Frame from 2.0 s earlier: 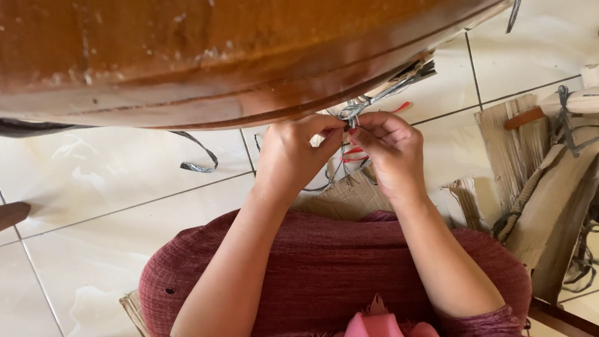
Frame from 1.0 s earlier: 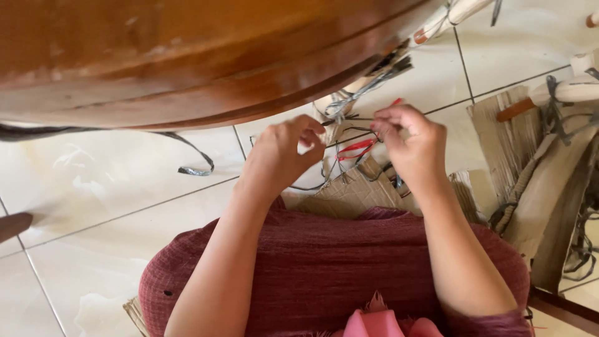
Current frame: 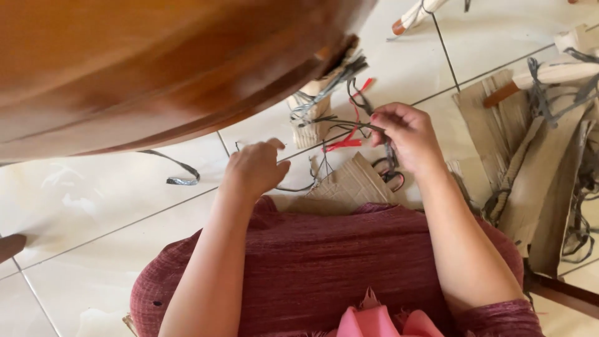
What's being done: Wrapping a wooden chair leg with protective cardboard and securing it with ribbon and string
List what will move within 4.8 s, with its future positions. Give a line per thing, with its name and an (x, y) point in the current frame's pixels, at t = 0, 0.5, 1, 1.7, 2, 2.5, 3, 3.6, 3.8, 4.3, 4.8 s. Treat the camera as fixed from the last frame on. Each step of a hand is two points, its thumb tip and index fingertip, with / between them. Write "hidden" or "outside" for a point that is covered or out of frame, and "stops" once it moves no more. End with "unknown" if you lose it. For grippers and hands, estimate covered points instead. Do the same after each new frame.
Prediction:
dark grey string: (360, 124) (361, 121) (350, 120) (327, 138) (331, 139) (319, 141) (311, 142) (316, 142) (317, 142) stops
left hand: (289, 167)/(282, 152) (281, 121)/(277, 118) (273, 120)/(278, 123) (320, 156)/(313, 153) (325, 134)/(319, 143) (325, 141)/(320, 141) (318, 148)/(317, 147) (323, 144)/(321, 147) (323, 145)/(322, 150) stops
right hand: (369, 120)/(369, 117) (344, 95)/(343, 95) (346, 101)/(341, 98) (343, 139)/(340, 144) (340, 159)/(334, 160) (325, 157)/(317, 166) (316, 140)/(320, 140) (320, 138)/(321, 143) (320, 138)/(320, 145) (322, 142)/(325, 142) (327, 137)/(329, 138)

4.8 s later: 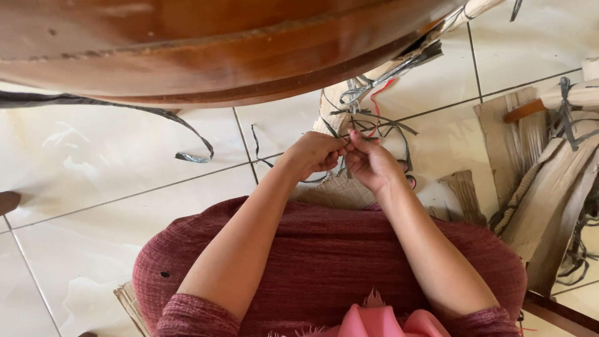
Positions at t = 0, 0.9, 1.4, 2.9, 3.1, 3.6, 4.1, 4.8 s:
left hand: (347, 140)/(344, 150) (310, 134)/(320, 127) (327, 129)/(324, 126) (340, 136)/(334, 134) stops
right hand: (349, 134)/(351, 135) (374, 114)/(370, 125) (353, 117)/(357, 131) (347, 134)/(354, 126) (336, 134)/(341, 129) (339, 135)/(340, 129) (349, 131)/(343, 128) (339, 134)/(337, 126)

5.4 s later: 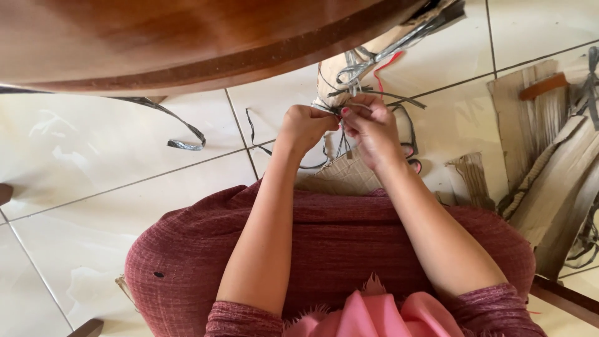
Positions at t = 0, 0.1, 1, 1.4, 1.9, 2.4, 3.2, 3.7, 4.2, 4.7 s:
red ribbon: (379, 77) (379, 77) (379, 77) (379, 77) (379, 77) (379, 77) (379, 77) (420, 133) (494, 123) (431, 112)
left hand: (340, 123)/(334, 120) (341, 124)/(334, 121) (335, 121)/(337, 114) (332, 119)/(332, 113) (325, 117)/(323, 112) (295, 158)/(299, 138) (351, 213)/(347, 198) (353, 203)/(348, 187) (351, 205)/(348, 190) (348, 198)/(347, 181)
right hand: (343, 110)/(351, 100) (344, 111)/(351, 101) (345, 115)/(352, 103) (349, 117)/(347, 110) (370, 108)/(366, 101) (407, 132)/(407, 115) (419, 155)/(417, 149) (376, 136)/(367, 120) (423, 117)/(426, 109) (393, 116)/(392, 113)

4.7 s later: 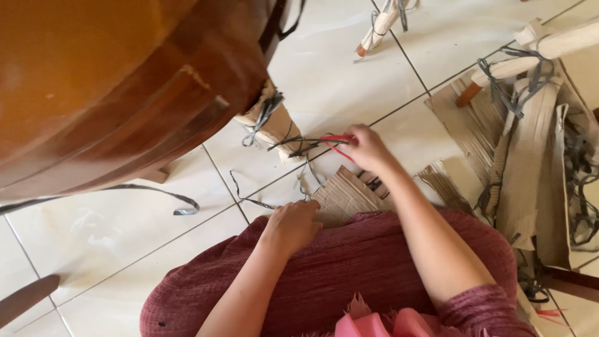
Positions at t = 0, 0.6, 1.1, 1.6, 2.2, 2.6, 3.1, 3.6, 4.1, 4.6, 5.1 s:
round wooden chair: (122, 80) (122, 80) (122, 80) (122, 80) outside outside (188, 21) (229, 8) outside (151, 1) outside
red ribbon: (339, 141) (360, 171) (254, 181) (251, 159) (379, 69) (419, 57) (429, 39) (259, 195) (297, 187) (377, 193) (495, 257)
left hand: (318, 225)/(317, 210) (259, 214)/(258, 194) (9, 209)/(36, 203) outside (85, 157)/(121, 121) (225, 172)/(207, 139) (240, 185)/(216, 164) (220, 192)/(194, 162) (253, 167)/(218, 153) (295, 212)/(249, 174) (482, 311)/(498, 288)
right hand: (345, 147)/(346, 145) (315, 188)/(316, 183) (143, 194)/(147, 160) (126, 155)/(131, 167) (284, 80)/(307, 130) (360, 74)/(352, 86) (352, 48)/(346, 79) (239, 193)/(252, 165) (285, 170)/(275, 147) (367, 202)/(374, 181) (528, 263)/(528, 250)

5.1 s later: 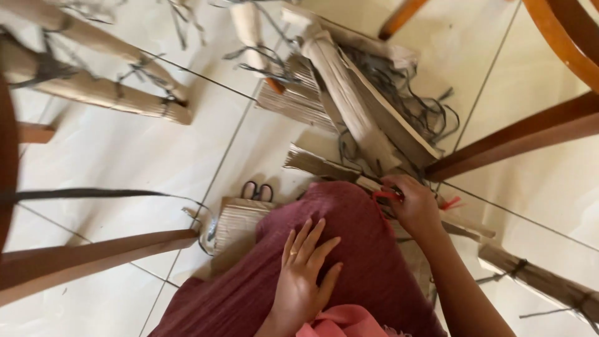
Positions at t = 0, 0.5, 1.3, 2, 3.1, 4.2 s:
red ribbon: (385, 196) (376, 193) (359, 189) (215, 217) (153, 300) (221, 243)
corrugated cardboard piece: (323, 166) (330, 167) (292, 162) (162, 261) (107, 289) (139, 276)
left hand: (339, 264)/(339, 238) (404, 232)/(407, 227) (313, 276)/(326, 270) (105, 297)/(102, 277) (112, 319)/(93, 325) outside/(76, 335)
right hand: (389, 192)/(385, 181) (368, 182)/(366, 154) (355, 164)/(340, 149) (221, 223)/(188, 209) (116, 293)/(110, 289) (215, 249)/(228, 236)

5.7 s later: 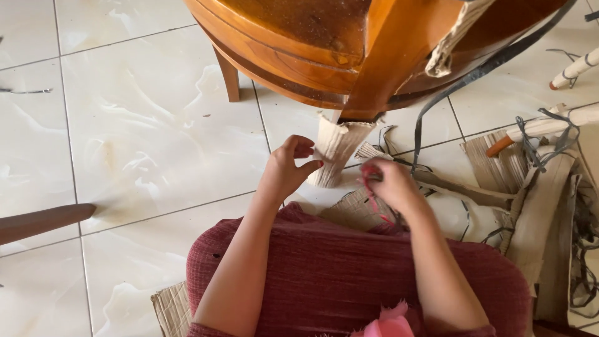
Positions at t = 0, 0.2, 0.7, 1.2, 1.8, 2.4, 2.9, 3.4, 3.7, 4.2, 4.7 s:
red ribbon: (372, 187) (397, 190) (389, 195) (405, 195) (371, 179) (412, 151) (371, 142) (384, 131) (298, 126) (333, 181) (396, 121)
corrugated cardboard piece: (337, 148) (337, 148) (337, 148) (337, 148) (337, 148) (343, 144) (347, 135) (345, 141) (341, 144) (354, 128) (354, 128)
left hand: (323, 166)/(311, 151) (319, 180)/(310, 167) (379, 216)/(396, 183) (373, 196)/(375, 194) (322, 172)/(326, 175) (351, 146)/(320, 111) (353, 133)/(332, 111) (338, 111)/(324, 77) (343, 123)/(333, 113) (350, 146)/(357, 146) (364, 135)/(365, 136)
right hand: (365, 189)/(360, 178) (391, 169)/(376, 167) (396, 182)/(392, 183) (410, 210)/(411, 194) (415, 184)/(414, 191) (405, 142)/(406, 143) (358, 130)/(366, 111) (352, 122)/(366, 134) (354, 123)/(360, 129) (365, 120)/(373, 113) (380, 131)/(378, 132)

